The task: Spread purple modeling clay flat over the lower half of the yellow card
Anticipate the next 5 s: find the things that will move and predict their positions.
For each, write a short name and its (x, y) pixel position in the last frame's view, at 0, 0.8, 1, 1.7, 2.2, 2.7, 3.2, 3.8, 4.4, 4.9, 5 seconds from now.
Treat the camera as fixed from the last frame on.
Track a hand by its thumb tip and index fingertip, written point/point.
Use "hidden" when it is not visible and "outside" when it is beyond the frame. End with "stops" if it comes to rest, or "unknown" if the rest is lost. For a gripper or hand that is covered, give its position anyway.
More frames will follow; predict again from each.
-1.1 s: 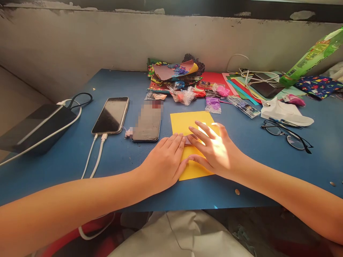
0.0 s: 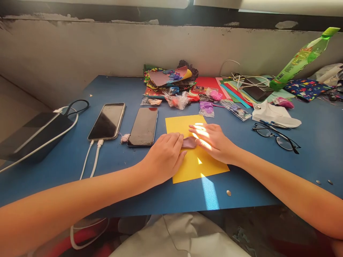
yellow card: (193, 146) (191, 146) (186, 143) stops
left hand: (185, 149)/(184, 138) (191, 158)/(193, 142) (187, 156)/(188, 139) (190, 156)/(187, 138) stops
right hand: (197, 138)/(186, 132) (196, 152)/(189, 140) (193, 156)/(186, 139) (191, 152)/(189, 138) (194, 147)/(190, 137) (192, 149)/(193, 136) (195, 146)/(198, 138) (200, 146)/(203, 139) (205, 142)/(201, 134) (199, 150)/(197, 138) (199, 149)/(199, 138)

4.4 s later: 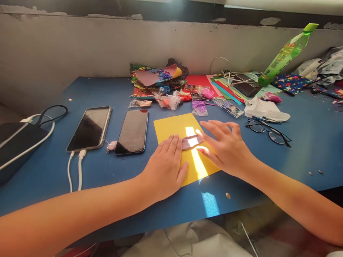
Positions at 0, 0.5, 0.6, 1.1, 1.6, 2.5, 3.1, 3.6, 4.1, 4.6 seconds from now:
right hand: (200, 144)/(196, 135) (194, 152)/(192, 139) (195, 151)/(194, 139) (203, 150)/(199, 137) (209, 137)/(203, 130) (204, 150)/(203, 133) (200, 156)/(200, 134) (201, 152)/(201, 134) (199, 155)/(201, 131) (200, 160)/(201, 137)

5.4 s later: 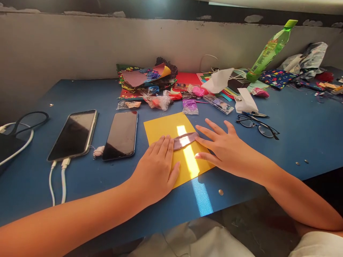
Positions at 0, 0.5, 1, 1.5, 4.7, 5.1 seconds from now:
purple modeling clay: (182, 141) (183, 139) (184, 140) (188, 139) (157, 153) (160, 150)
left hand: (179, 161)/(174, 141) (178, 161)/(174, 141) (178, 161)/(176, 141) (180, 162)/(183, 144) (49, 118)/(31, 130) (131, 148)/(138, 150)
right hand: (194, 153)/(194, 139) (194, 147)/(197, 126) (193, 147)/(194, 127) (193, 146)/(193, 132) (172, 160)/(155, 150) (169, 163)/(157, 147)

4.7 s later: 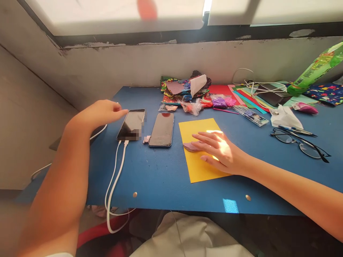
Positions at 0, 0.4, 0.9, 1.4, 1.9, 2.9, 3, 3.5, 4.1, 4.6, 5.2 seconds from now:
yellow card: (207, 148) (207, 148) (208, 147) (208, 148) (208, 148) (206, 148) (206, 148) (206, 149) (207, 148) (205, 141) (209, 146)
purple modeling clay: (192, 146) (192, 146) (193, 147) (195, 148) (194, 148) (193, 150) (194, 150) (194, 152) (195, 154) (195, 149) (199, 150)
left hand: (128, 110)/(119, 116) (174, 138)/(176, 142) (183, 148)/(191, 146) (183, 152)/(197, 147) (183, 156)/(194, 155) (182, 165)/(195, 164) (182, 166)/(194, 166) (183, 171)/(199, 169) (183, 180)/(197, 177) (175, 151)/(183, 144) (182, 153)/(192, 148)
right hand: (203, 155)/(191, 144) (199, 158)/(189, 144) (200, 163)/(188, 146) (200, 164)/(188, 148) (201, 167)/(190, 153) (204, 177)/(194, 163) (205, 178)/(194, 164) (205, 186)/(198, 173) (206, 187)/(198, 178) (213, 169)/(197, 165) (202, 155)/(197, 152)

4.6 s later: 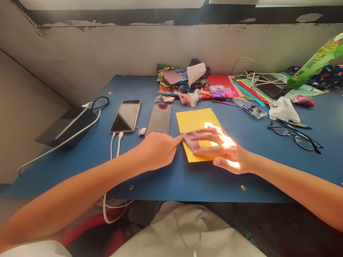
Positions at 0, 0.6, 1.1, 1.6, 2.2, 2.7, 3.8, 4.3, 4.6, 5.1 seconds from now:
yellow card: (203, 133) (207, 139) (215, 143) stops
purple modeling clay: (192, 141) (197, 143) (197, 148) (197, 149) (197, 149) (198, 150) (200, 144) (200, 144) (199, 145) (199, 147)
left hand: (172, 144)/(180, 137) (179, 145)/(190, 140) (183, 149)/(191, 141) (188, 155)/(190, 143) (189, 155)/(190, 139) (189, 155)/(193, 140) (185, 157)/(193, 150) (183, 162)/(195, 153) (184, 170)/(196, 155) (186, 174)/(196, 161)
right hand: (210, 161)/(194, 157) (200, 147)/(194, 145) (199, 147)/(189, 135) (198, 148)/(190, 137) (199, 149)/(191, 140) (200, 152)/(192, 143) (200, 160)/(191, 152) (200, 166)/(192, 157) (199, 170)/(192, 160) (199, 177)/(191, 164)

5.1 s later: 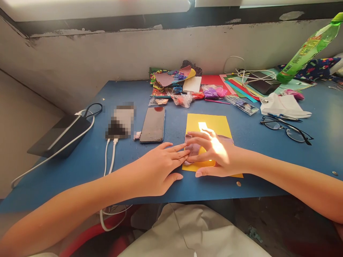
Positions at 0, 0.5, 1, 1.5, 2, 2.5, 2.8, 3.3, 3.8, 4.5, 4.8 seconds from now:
left hand: (182, 174)/(191, 161) (185, 177)/(194, 165) (179, 162)/(189, 163) (174, 167)/(196, 164) (172, 167)/(197, 161) (173, 163)/(198, 166) (171, 163)/(195, 170) (175, 163)/(197, 166) (175, 170)/(198, 167) (182, 170)/(197, 173) (181, 169)/(198, 171)
right hand: (195, 176)/(186, 164) (197, 181)/(188, 169) (198, 178)/(185, 163) (199, 183)/(188, 168) (203, 175)/(191, 168) (207, 172)/(196, 168) (210, 169)/(199, 167) (196, 190)/(189, 171) (184, 188)/(192, 166) (195, 181)/(200, 163) (194, 190)/(195, 170)

